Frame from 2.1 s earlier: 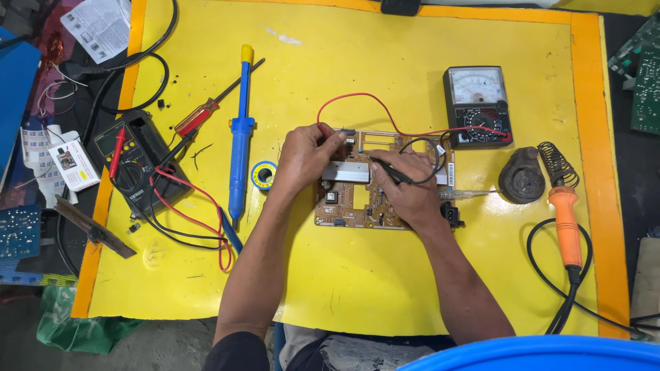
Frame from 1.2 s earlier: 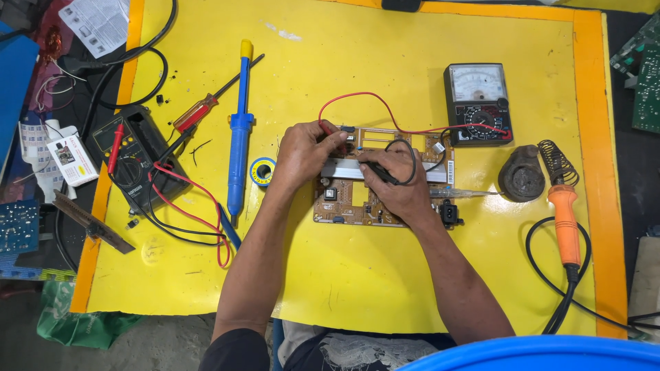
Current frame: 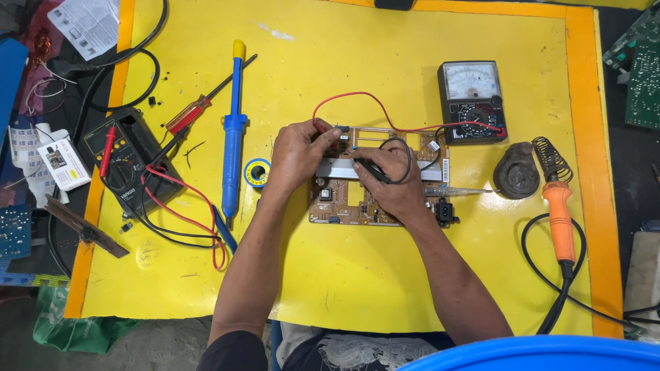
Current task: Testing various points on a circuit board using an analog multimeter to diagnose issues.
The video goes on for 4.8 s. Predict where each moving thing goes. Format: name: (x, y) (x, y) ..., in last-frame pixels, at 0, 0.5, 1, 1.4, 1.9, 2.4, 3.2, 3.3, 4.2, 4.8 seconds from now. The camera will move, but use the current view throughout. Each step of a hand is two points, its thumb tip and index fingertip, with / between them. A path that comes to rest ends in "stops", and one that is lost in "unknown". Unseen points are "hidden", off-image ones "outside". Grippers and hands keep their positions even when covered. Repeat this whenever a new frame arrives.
brown circuit board with silver heatsinks: (379, 176) (379, 176) (379, 176) (379, 176) (379, 176) (379, 176) (381, 177) (381, 178) (377, 165) (379, 142)
red test probe of the analog multimeter: (322, 130) (319, 128) (322, 129) (320, 127) (319, 128) (321, 128) (348, 145) (348, 148) (343, 145) (335, 128)
black test probe of the analog multimeter: (373, 170) (374, 165) (374, 168) (375, 170) (373, 168) (374, 168) (422, 168) (419, 170) (436, 172) (412, 152)
left hand: (336, 132)/(337, 139) (334, 131)/(336, 139) (337, 132)/(338, 138) (335, 129)/(336, 138) (336, 130)/(337, 136) (337, 128)/(338, 135) (364, 158)/(365, 156) (364, 164)/(365, 162) (362, 160)/(359, 165) (358, 134)/(355, 140)
right hand: (356, 163)/(352, 155) (358, 159)/(356, 146) (356, 158)/(351, 151) (356, 159)/(352, 152) (356, 160)/(352, 148) (356, 157)/(352, 145) (400, 156)/(393, 148) (396, 156)/(389, 149) (414, 158)/(405, 148) (393, 144)/(400, 131)

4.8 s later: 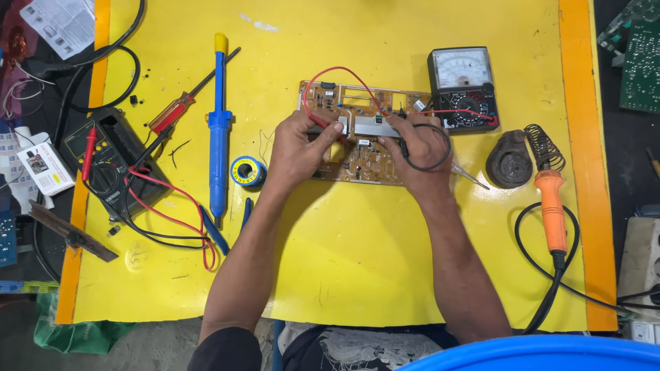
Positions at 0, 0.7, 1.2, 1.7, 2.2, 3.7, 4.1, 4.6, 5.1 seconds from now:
red test probe of the analog multimeter: (321, 122) (334, 140) (335, 141) (333, 138) (335, 141) (328, 141) (332, 152) (333, 157) (331, 158)
black test probe of the analog multimeter: (401, 144) (402, 167) (396, 164) (395, 163) (394, 164) (391, 173) (397, 171) stops
left hand: (344, 128)/(341, 133) (350, 154)/(352, 148) (347, 151)/(351, 146) (352, 151)/(355, 146) (350, 148)/(354, 143) (343, 153)/(345, 153) (347, 170)/(349, 167) stops
right hand: (382, 136)/(389, 123) (378, 162)/(377, 151) (374, 161)/(372, 149) (374, 159)/(375, 148) (374, 160)/(373, 149) (369, 165)/(364, 157) (373, 168)/(371, 162) (376, 178)/(375, 172) (375, 179)/(373, 172)

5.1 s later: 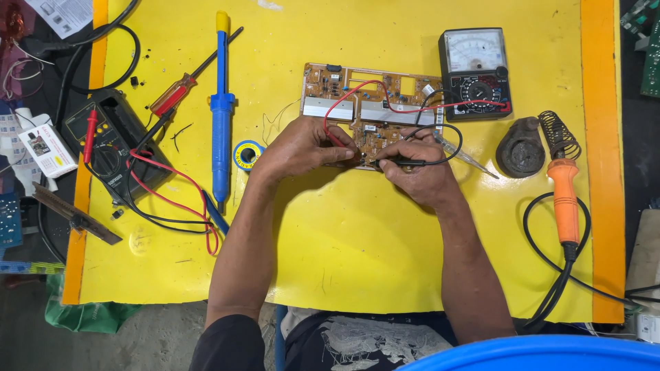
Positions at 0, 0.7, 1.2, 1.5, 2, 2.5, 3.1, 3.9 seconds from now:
red test probe of the analog multimeter: (337, 142) (332, 137) (330, 131) (330, 134) (335, 146) (337, 144) (357, 150) (349, 133)
black test probe of the analog multimeter: (408, 162) (411, 162) (408, 165) (408, 167) (410, 166) (409, 163) (428, 162) (424, 158)
left hand: (355, 160)/(358, 153) (355, 158)/(358, 152) (345, 145)/(347, 139) (348, 153)/(349, 150) (353, 169)/(356, 162) (355, 167)/(357, 159) (374, 168)/(377, 161) (367, 147)/(370, 143)
right hand: (382, 165)/(380, 158) (384, 163)/(383, 158) (382, 168)/(380, 160) (381, 170)/(378, 162) (382, 169)/(379, 160) (380, 165)/(379, 160) (401, 161)/(397, 153) (392, 156)/(394, 148)

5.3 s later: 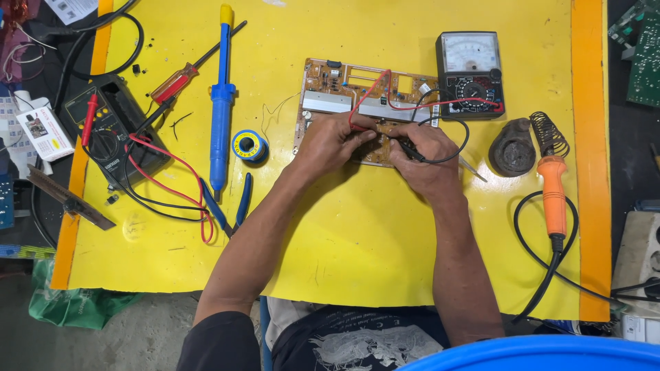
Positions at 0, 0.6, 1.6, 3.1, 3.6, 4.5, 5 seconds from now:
brown circuit board with silver heatsinks: (369, 115) (369, 115) (369, 115) (368, 124) (341, 99) (372, 102) (372, 102)
red test probe of the analog multimeter: (360, 128) (358, 134) (359, 129) (443, 131) (465, 154) (397, 142) (336, 86)
black test probe of the analog multimeter: (410, 150) (410, 148) (410, 151) (458, 144) (499, 148) (420, 149) (458, 147)
left hand: (370, 131)/(378, 125) (369, 139)/(379, 128) (374, 132)/(379, 126) (366, 165)/(369, 121) (342, 120)/(344, 94) (398, 157)/(393, 155) (340, 89)/(350, 78)
right hand: (392, 140)/(393, 134) (392, 140)/(392, 135) (393, 143)/(393, 136) (442, 117)/(442, 114) (499, 117)/(491, 116) (400, 132)/(398, 132) (460, 122)/(444, 99)

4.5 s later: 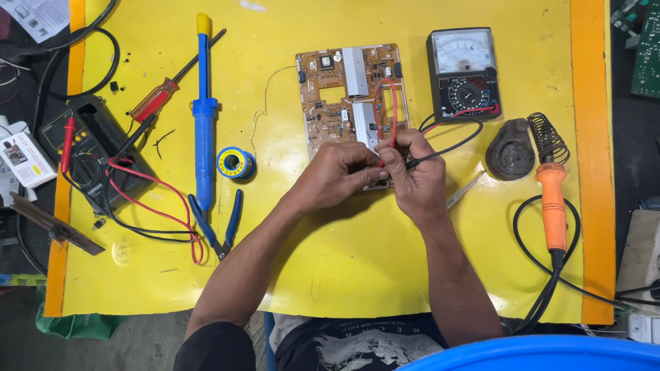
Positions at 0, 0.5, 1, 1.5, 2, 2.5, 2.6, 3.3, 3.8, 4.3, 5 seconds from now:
brown circuit board with silver heatsinks: (354, 117) (354, 117) (353, 113) (349, 112) (341, 105) stops
red test probe of the analog multimeter: (384, 158) (313, 107) (307, 104) (310, 114) (314, 114) (331, 123) (349, 146) (333, 120) (383, 141) (349, 153) (397, 156)
black test probe of the analog multimeter: (408, 165) (446, 166) (380, 164) (407, 162) (384, 159) (420, 174) (402, 170) (417, 148) (401, 149) (370, 133) (293, 97)
left hand: (386, 174)/(381, 170) (318, 110)/(328, 98) (324, 112)/(324, 113) (332, 124)/(332, 122) (338, 126)/(337, 127) (351, 131)/(350, 131) (367, 156)/(369, 158) (354, 139)/(366, 136) (371, 163)/(390, 143) (368, 158)/(374, 160) (313, 102)/(319, 100)
right hand: (386, 148)/(384, 146) (447, 139)/(430, 114) (359, 173)/(369, 144) (391, 143)/(380, 156) (365, 159)/(376, 140) (436, 126)/(403, 131) (442, 130)/(403, 125) (432, 135)/(422, 134) (393, 143)/(390, 141) (388, 139)/(389, 125) (378, 150)/(382, 158)

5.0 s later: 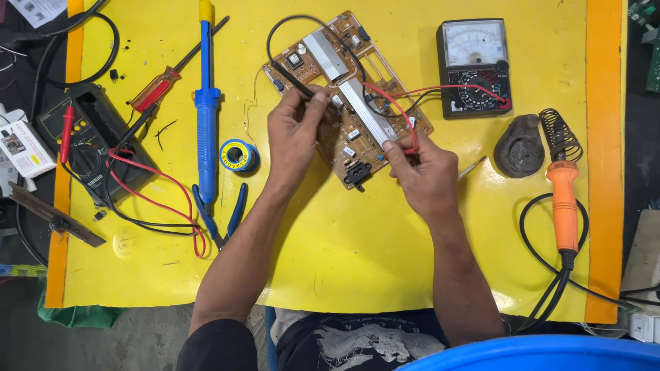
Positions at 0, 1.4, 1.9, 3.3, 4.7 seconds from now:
red test probe of the analog multimeter: (406, 150) (406, 149) (388, 155) (404, 139) (410, 141)
black test probe of the analog multimeter: (301, 88) (328, 123) (328, 123) (344, 129) (341, 120)
left hand: (321, 93)/(327, 91) (356, 145)/(359, 133) (349, 135)/(354, 126) (362, 128)/(363, 120) (366, 125)/(366, 126)
right hand: (387, 144)/(390, 152) (383, 146)/(385, 145) (368, 154)/(371, 150) (381, 130)/(382, 129) (392, 134)/(392, 136)

